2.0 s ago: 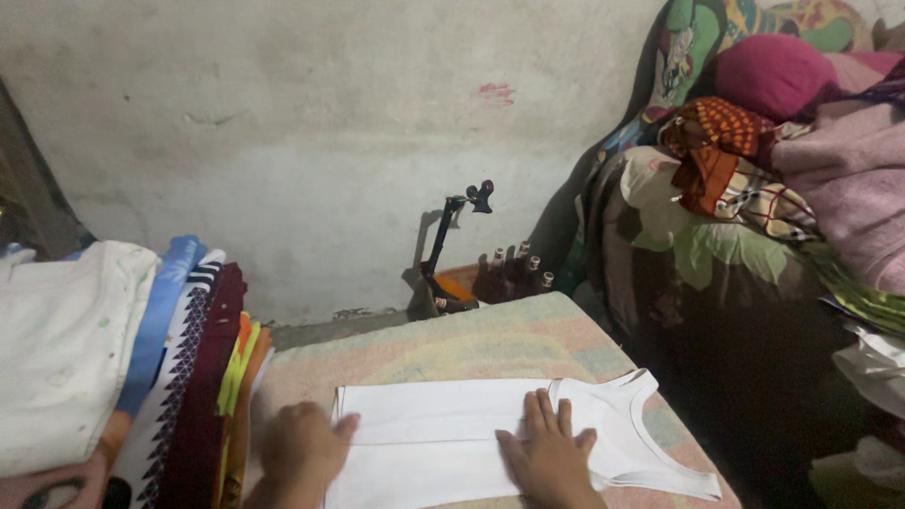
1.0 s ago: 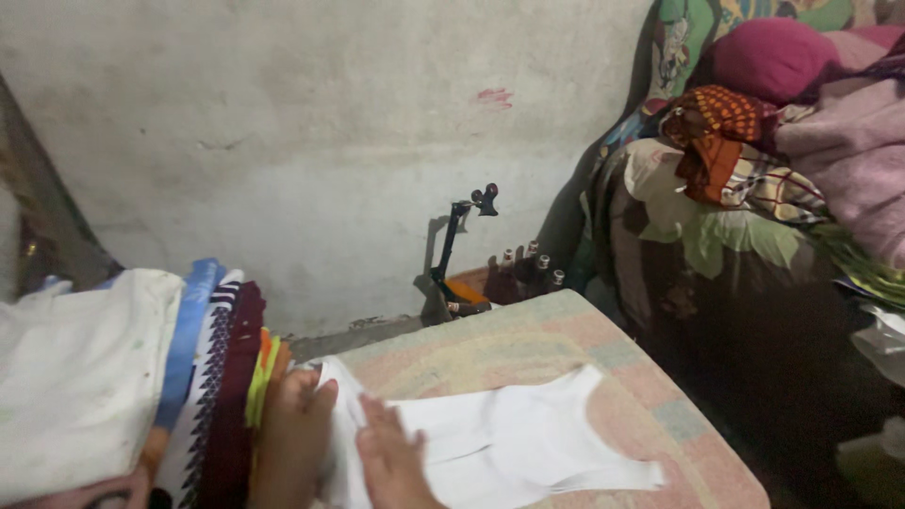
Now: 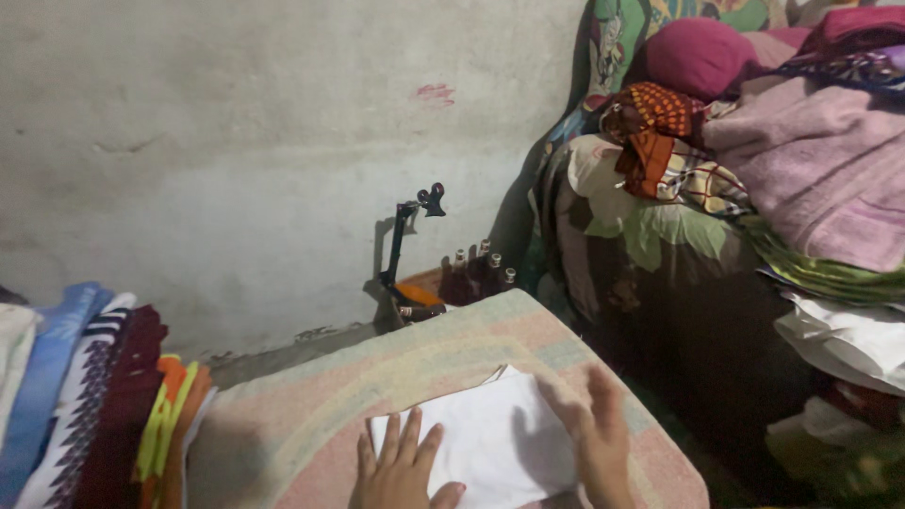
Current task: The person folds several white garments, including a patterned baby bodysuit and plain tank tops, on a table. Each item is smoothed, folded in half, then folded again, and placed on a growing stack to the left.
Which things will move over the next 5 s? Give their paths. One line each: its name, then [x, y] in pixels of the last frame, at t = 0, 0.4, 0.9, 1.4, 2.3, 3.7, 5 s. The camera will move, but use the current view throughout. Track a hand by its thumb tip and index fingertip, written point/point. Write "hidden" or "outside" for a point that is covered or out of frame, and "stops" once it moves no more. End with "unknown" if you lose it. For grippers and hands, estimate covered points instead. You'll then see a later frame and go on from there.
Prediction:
plain white tank top: [488, 441] [445, 455] [463, 451] [419, 307] [379, 451] [373, 437] outside
left hand: [459, 487]/[432, 427] [391, 449]/[361, 423] [398, 458]/[379, 424] [354, 329]/[360, 318] [325, 470]/[310, 480] [287, 421]/[279, 387] outside
right hand: [573, 400]/[594, 373] [465, 433]/[476, 396] [414, 404]/[406, 392] [472, 292]/[469, 281] [421, 468]/[443, 444] [395, 418]/[389, 384] outside

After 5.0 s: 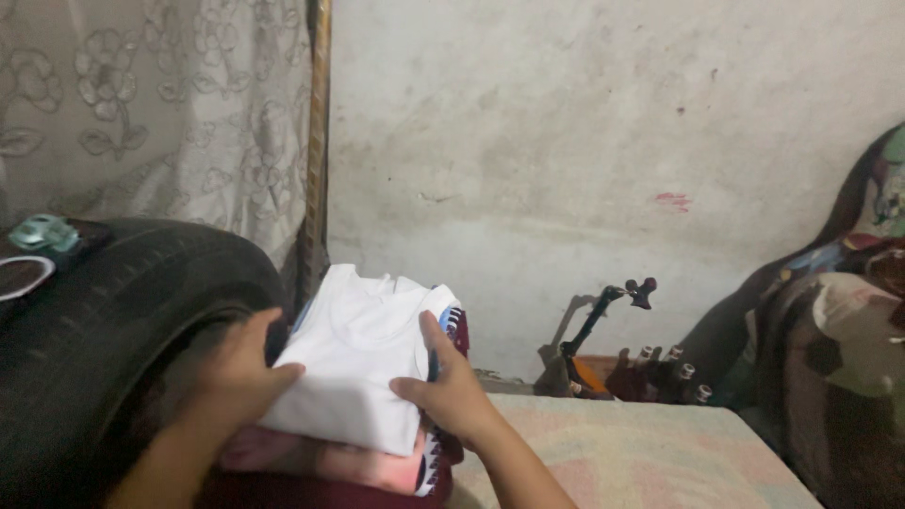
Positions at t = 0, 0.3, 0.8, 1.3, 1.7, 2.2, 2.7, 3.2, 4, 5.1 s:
plain white tank top: [361, 361] [373, 357] [346, 320] stops
left hand: [303, 364]/[279, 305] [399, 337]/[382, 288] [603, 456]/[596, 417] outside outside outside outside [740, 483]/[722, 477] [640, 504]/[635, 499] [661, 487]/[662, 490]
right hand: [394, 386]/[427, 316] [455, 362]/[492, 312] [684, 469]/[701, 432] outside outside outside outside outside outside outside

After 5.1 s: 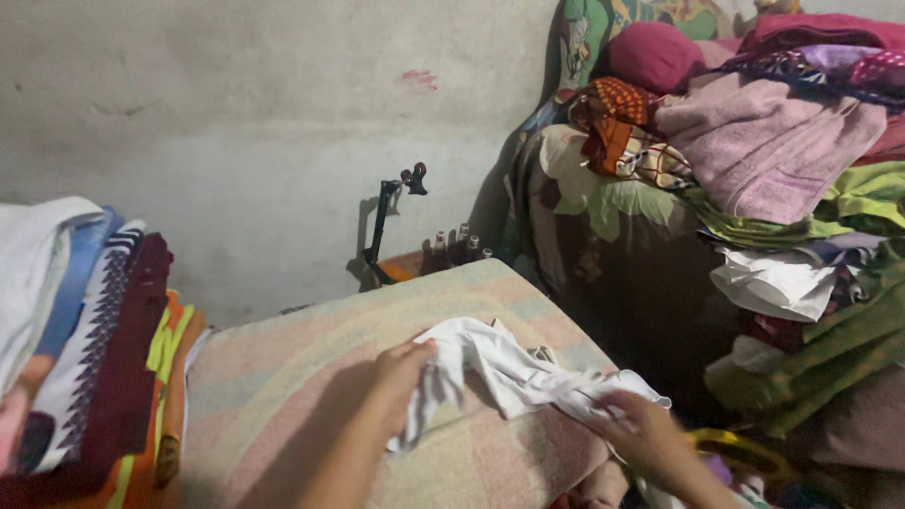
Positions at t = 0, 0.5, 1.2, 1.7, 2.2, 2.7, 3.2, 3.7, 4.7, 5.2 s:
white patterned tank top: [464, 361] [444, 408] [474, 372] [483, 293] [425, 262] [432, 271] [428, 328] [409, 368] stops
crumpled white garment: [608, 399] [635, 401] stops
left hand: [433, 347]/[439, 349] [446, 394]/[436, 383] [340, 383]/[346, 372] [358, 263]/[354, 258] [261, 143]/[242, 139] [305, 141]/[307, 124] [316, 340]/[326, 327] [326, 353]/[313, 355] [332, 335]/[335, 320] [367, 296]/[357, 302]
right hand: [594, 423]/[600, 412] [475, 406]/[478, 395] [540, 328]/[537, 318] [587, 205]/[559, 179] [587, 149]/[563, 139] [552, 150]/[572, 156] [518, 385]/[508, 371] [494, 356]/[496, 365] [471, 335]/[484, 330] [455, 299]/[459, 302]

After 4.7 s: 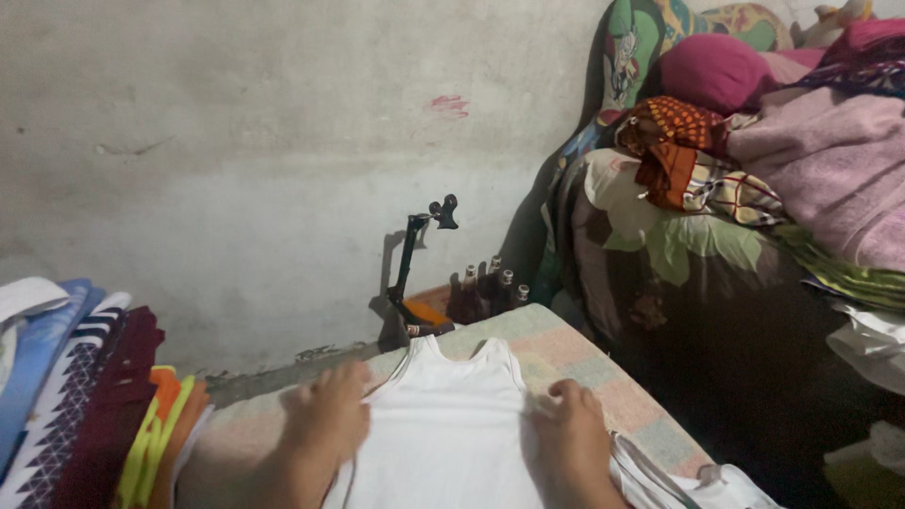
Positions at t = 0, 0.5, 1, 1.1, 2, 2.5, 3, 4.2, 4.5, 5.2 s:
left hand: [362, 410]/[364, 390] [401, 359]/[389, 365] [417, 347]/[405, 341] [415, 339]/[404, 328] [444, 371]/[425, 339] [419, 428]/[394, 390] [420, 471]/[393, 427] [322, 459]/[322, 447] [364, 451]/[360, 433] [366, 508]/[337, 457]
right hand: [528, 416]/[542, 407] [504, 363]/[508, 364] [505, 333]/[517, 329] [507, 333]/[521, 322] [456, 358]/[487, 333] [454, 418]/[474, 383] [456, 482]/[483, 432] [494, 507]/[529, 454] outside/[530, 456] outside/[501, 447]

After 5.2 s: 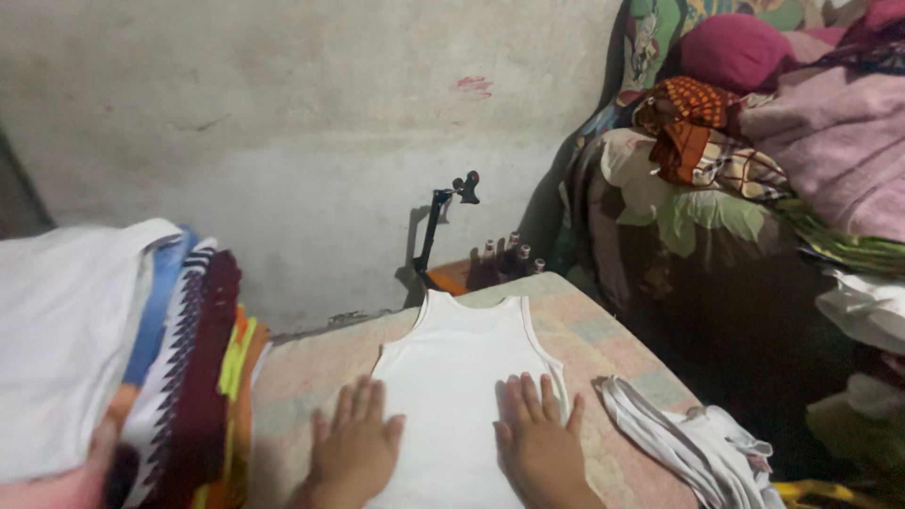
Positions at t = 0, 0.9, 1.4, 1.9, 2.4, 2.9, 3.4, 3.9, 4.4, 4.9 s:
white patterned tank top: [455, 403] [455, 403] [455, 403] [457, 399] [444, 402] [431, 348] [453, 364] [445, 403] [442, 425] [443, 422]
left hand: [401, 418]/[375, 381] [353, 445]/[322, 412] [407, 475]/[397, 426] outside/[472, 464] [494, 471]/[501, 441] [382, 336]/[372, 327] [328, 268]/[330, 279] [326, 479]/[335, 478] [331, 502]/[315, 499] [340, 474]/[321, 476]
right hand: [504, 426]/[512, 377] [541, 471]/[568, 431] [525, 490]/[543, 439] [546, 478]/[566, 481] [536, 439]/[538, 419] [535, 363]/[528, 348] [553, 288]/[547, 287] [554, 464]/[540, 445] [522, 492]/[520, 487] [501, 444]/[508, 452]

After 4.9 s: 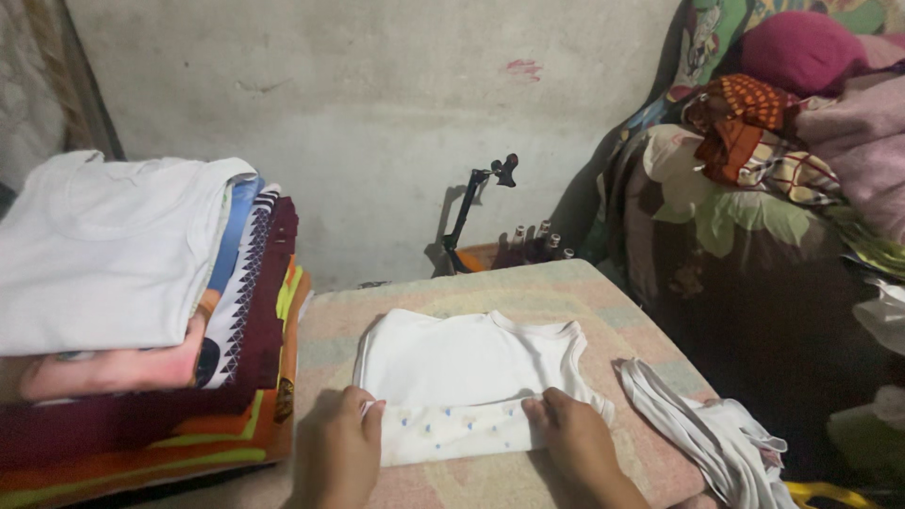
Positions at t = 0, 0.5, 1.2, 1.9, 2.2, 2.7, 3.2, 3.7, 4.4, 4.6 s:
left hand: [382, 406]/[366, 405] [378, 410]/[356, 404] [421, 426]/[394, 379] [391, 323]/[397, 309] [412, 335]/[402, 328] [429, 354]/[411, 321] [426, 358]/[409, 324] [429, 360]/[417, 327] [481, 376]/[477, 345] [420, 347]/[414, 321]
right hand: [528, 403]/[533, 413] [524, 412]/[541, 402] [494, 426]/[505, 383] [451, 362]/[450, 336] [449, 360]/[448, 333] [567, 327]/[578, 325] [593, 360]/[596, 360] [633, 414]/[645, 406] [484, 376]/[485, 342] [491, 357]/[499, 334]

